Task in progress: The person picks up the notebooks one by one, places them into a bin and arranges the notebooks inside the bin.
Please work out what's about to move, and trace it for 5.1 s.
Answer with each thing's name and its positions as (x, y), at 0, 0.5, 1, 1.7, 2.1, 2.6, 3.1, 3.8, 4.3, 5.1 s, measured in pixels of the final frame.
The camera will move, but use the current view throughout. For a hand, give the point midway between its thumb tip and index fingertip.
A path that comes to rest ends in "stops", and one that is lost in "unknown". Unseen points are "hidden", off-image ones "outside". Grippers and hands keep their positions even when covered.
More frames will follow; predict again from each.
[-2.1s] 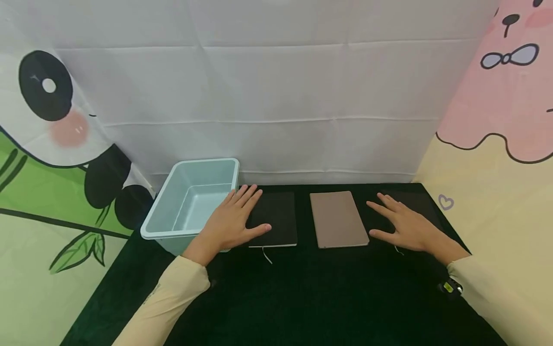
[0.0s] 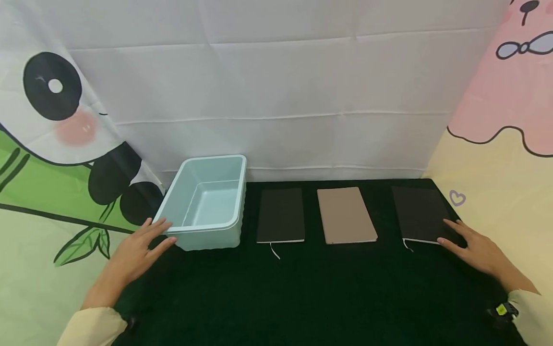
black notebook: (423, 214) (423, 214) (423, 214) (423, 214) (423, 214) (423, 214) (423, 214) (420, 214) (420, 214) (420, 201)
right hand: (433, 230) (429, 231) (428, 232) (431, 232) (431, 232) (432, 231) (428, 232) (432, 231) (427, 228) (430, 209)

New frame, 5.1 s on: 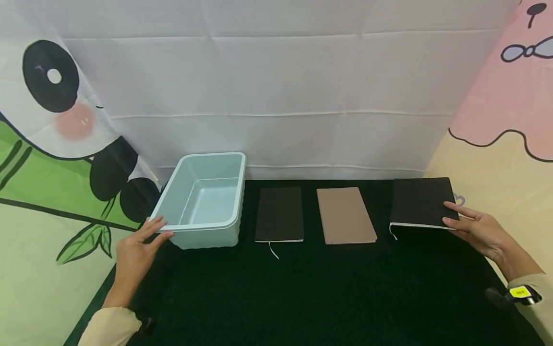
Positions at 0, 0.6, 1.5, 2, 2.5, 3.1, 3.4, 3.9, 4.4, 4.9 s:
black notebook: (423, 203) (391, 180) (312, 153) (269, 152) (237, 154) (214, 172) (208, 180) (210, 185) (208, 191) (210, 195)
right hand: (432, 211) (405, 189) (326, 161) (279, 157) (246, 159) (216, 175) (208, 182) (205, 186) (199, 191) (197, 197)

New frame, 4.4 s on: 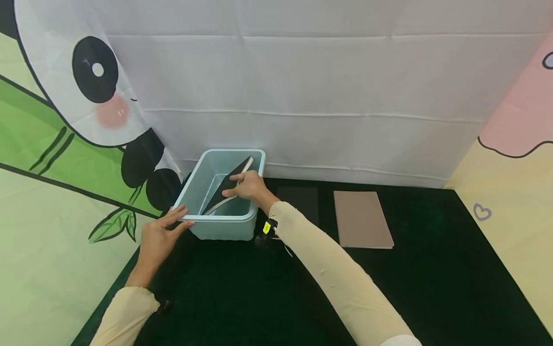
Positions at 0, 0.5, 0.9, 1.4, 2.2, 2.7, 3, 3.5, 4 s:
black notebook: (228, 185) (230, 190) (227, 199) (232, 200) stops
right hand: (220, 185) (218, 190) (220, 190) (240, 172) (332, 190) (355, 212) (363, 220) (367, 229) (368, 233)

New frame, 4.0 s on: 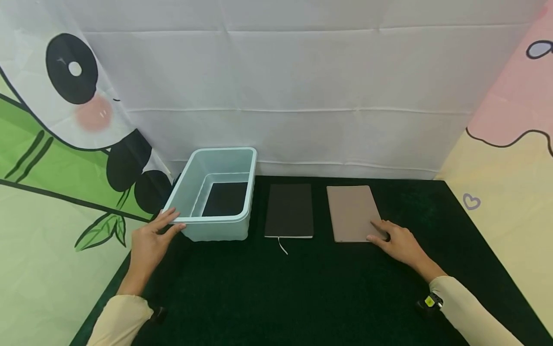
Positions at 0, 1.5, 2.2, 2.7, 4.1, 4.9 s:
tan notebook: (354, 213) (353, 213) (353, 213) (354, 212) (340, 180) (285, 153)
right hand: (362, 228) (363, 226) (362, 224) (364, 221) (352, 188) (299, 153)

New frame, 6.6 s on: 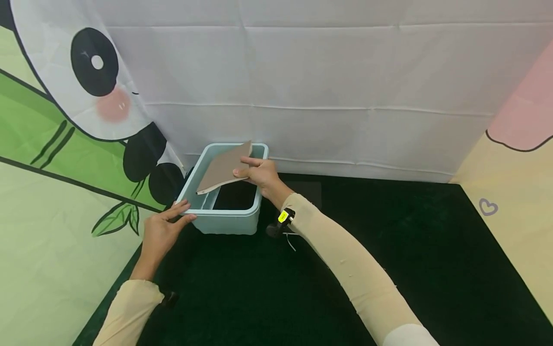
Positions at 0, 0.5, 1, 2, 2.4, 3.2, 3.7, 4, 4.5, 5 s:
tan notebook: (226, 168) (226, 178) (230, 185) (235, 195) stops
right hand: (230, 165) (227, 172) (225, 178) (256, 174) (284, 186) (305, 213) (304, 222) stops

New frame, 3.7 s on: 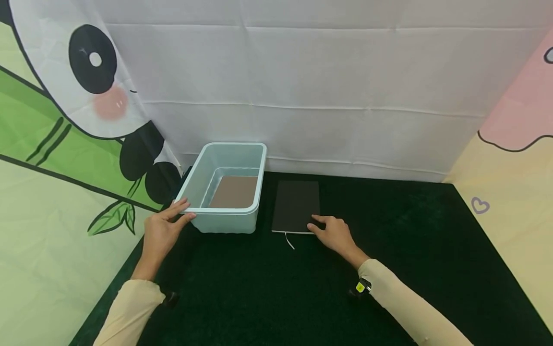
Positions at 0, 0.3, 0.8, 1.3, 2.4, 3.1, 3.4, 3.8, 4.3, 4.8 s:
black notebook: (296, 206) (296, 206) (296, 206) (296, 206) (296, 207) (294, 209) (293, 208) (293, 207) (296, 202) (307, 191)
right hand: (302, 220) (302, 222) (300, 222) (299, 221) (304, 220) (298, 221) (296, 221) (297, 218) (304, 214) (316, 203)

